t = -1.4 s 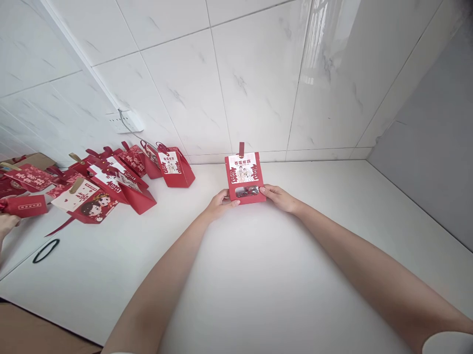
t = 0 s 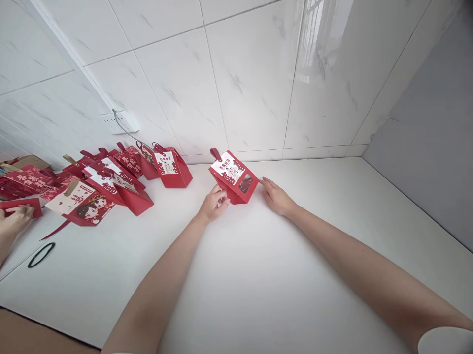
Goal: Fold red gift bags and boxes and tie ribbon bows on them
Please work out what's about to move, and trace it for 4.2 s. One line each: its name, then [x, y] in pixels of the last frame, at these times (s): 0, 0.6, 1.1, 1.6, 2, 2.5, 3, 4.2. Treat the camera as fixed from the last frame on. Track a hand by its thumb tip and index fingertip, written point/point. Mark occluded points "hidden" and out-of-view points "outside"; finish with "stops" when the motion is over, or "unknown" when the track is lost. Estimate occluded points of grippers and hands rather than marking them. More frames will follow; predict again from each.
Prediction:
red gift box with white label, window and flower clasp: [234, 178] [245, 178] [245, 180] [244, 182] [244, 187] [245, 187] [245, 185] [241, 184]
left hand: [230, 200]/[225, 205] [240, 204]/[235, 206] [244, 203]/[239, 202] [243, 205]/[239, 212] [242, 203]/[235, 207] [242, 199]/[237, 203] [242, 201]/[235, 208] [228, 188]/[228, 184]
right hand: [265, 191]/[258, 184] [252, 199]/[260, 201] [257, 194]/[260, 199] [256, 200]/[259, 204] [253, 198]/[265, 200] [253, 196]/[257, 198] [254, 199]/[259, 204] [260, 192]/[259, 193]

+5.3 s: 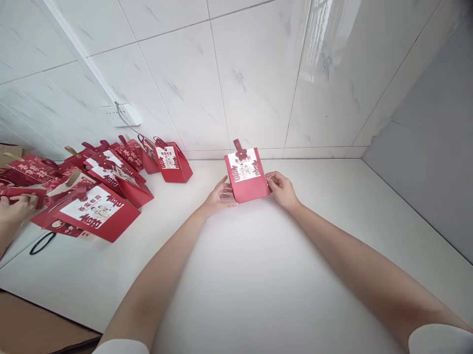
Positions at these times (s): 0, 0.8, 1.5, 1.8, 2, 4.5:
red gift box with white label, window and flower clasp: [246, 175] [246, 172] [244, 186] [244, 187] [244, 187] [290, 266]
left hand: [237, 203]/[236, 182] [234, 196]/[235, 182] [233, 192]/[231, 188] [236, 198]/[239, 185] [238, 199]/[239, 185] [114, 204]/[134, 206]
right hand: [267, 177]/[264, 180] [265, 181]/[258, 180] [255, 192]/[257, 177] [255, 195]/[251, 182] [255, 194]/[251, 183] [343, 207]/[336, 216]

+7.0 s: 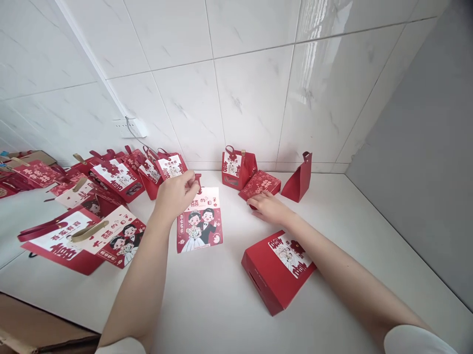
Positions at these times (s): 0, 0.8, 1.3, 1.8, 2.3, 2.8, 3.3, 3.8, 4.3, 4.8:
red gift box with white label, window and flower clasp: [279, 269] [279, 269] [279, 269] [279, 269] [279, 269] [300, 295] [265, 227] [250, 191] [248, 193] [243, 201]
red floral gift box with red handle: [260, 186] [262, 182] [263, 226] [251, 219] [283, 220] [269, 174] stops
small cream and red cartoon couple gift box: [200, 220] [202, 198] [204, 195] stops
left hand: [194, 184]/[192, 188] [195, 186]/[191, 178] [243, 205]/[242, 190] [246, 206]/[250, 208] [230, 191]/[229, 181] outside/[287, 251] [251, 246]/[253, 201] [241, 210]/[239, 211] [242, 208]/[235, 194] unknown
right hand: [254, 211]/[248, 205] [271, 194]/[263, 193] [273, 187]/[264, 186] [266, 202]/[258, 196] [282, 196]/[296, 204] [291, 179]/[295, 181] [306, 180]/[308, 183] [256, 211]/[266, 215] [265, 197]/[263, 198] [250, 220]/[251, 194]

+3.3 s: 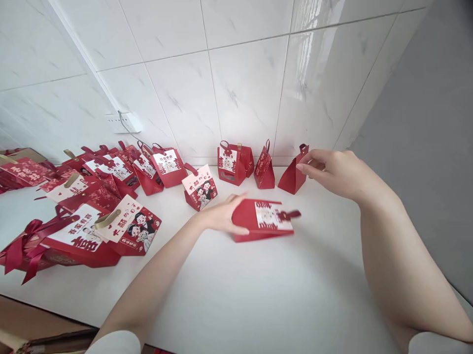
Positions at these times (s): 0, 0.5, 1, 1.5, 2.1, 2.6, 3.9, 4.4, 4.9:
red gift box with white label, window and flower clasp: [260, 219] [246, 185] [243, 187] [238, 195] [242, 187] [257, 227] stops
small cream and red cartoon couple gift box: [200, 189] [200, 189] [200, 189] [200, 189] [200, 189] [200, 189] [202, 181] [248, 172] [263, 169]
larger cream and red cartoon couple gift box: [129, 227] [129, 227] [129, 227] [129, 227] [129, 227] [129, 227] [129, 227] [244, 190] [277, 189]
red gift box with white label and ribbon bow: hidden hidden hidden hidden [60, 274] [60, 274] hidden [170, 192] [164, 179]
left hand: [246, 236]/[248, 193] [236, 203]/[235, 204] [237, 201]/[231, 188] unknown
right hand: [299, 169]/[301, 172] [251, 203]/[261, 207] [259, 189]/[258, 191] [245, 213]/[246, 187] [251, 214]/[248, 199] [292, 171]/[285, 164] [200, 196]/[202, 199] [259, 182]/[250, 179] [283, 182]/[276, 178]

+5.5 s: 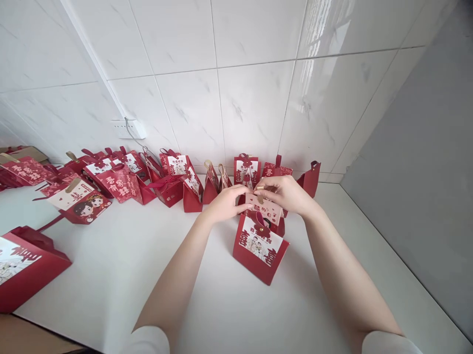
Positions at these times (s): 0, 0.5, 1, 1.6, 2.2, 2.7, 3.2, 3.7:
red gift box with white label, window and flower clasp: [259, 249] [259, 249] [259, 249] [245, 233] [247, 226] stops
small cream and red cartoon couple gift box: [263, 207] [206, 205] [193, 217] stops
left hand: [253, 203]/[256, 195] [199, 190]/[200, 189] [190, 181]/[193, 180] [243, 216]/[234, 220] [240, 205]/[242, 202] [235, 207]/[239, 207] [241, 207]/[244, 210] [248, 213]/[245, 203]
right hand: [258, 191]/[258, 197] [263, 194]/[259, 192] [273, 240]/[270, 234] [253, 211]/[250, 215] [258, 204]/[253, 207] [255, 206]/[251, 210] [256, 207]/[255, 212] [261, 212]/[256, 211]

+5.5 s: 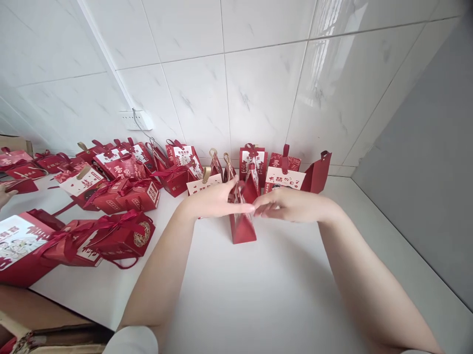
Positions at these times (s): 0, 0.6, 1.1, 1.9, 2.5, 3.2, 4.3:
red gift box with white label, window and flower clasp: [242, 216] [246, 223] [252, 211] [252, 214] [252, 212] [259, 217] [254, 212]
left hand: [246, 204]/[240, 188] [229, 215]/[230, 209] [235, 196]/[234, 194] [235, 202]/[238, 196] [230, 200]/[242, 188] [248, 220]/[251, 189] [246, 193]/[247, 194]
right hand: [263, 214]/[253, 219] [264, 205]/[261, 203] [271, 193]/[273, 200] [270, 196]/[273, 201] [272, 195]/[266, 187] [263, 209]/[257, 188] [262, 191]/[261, 195]

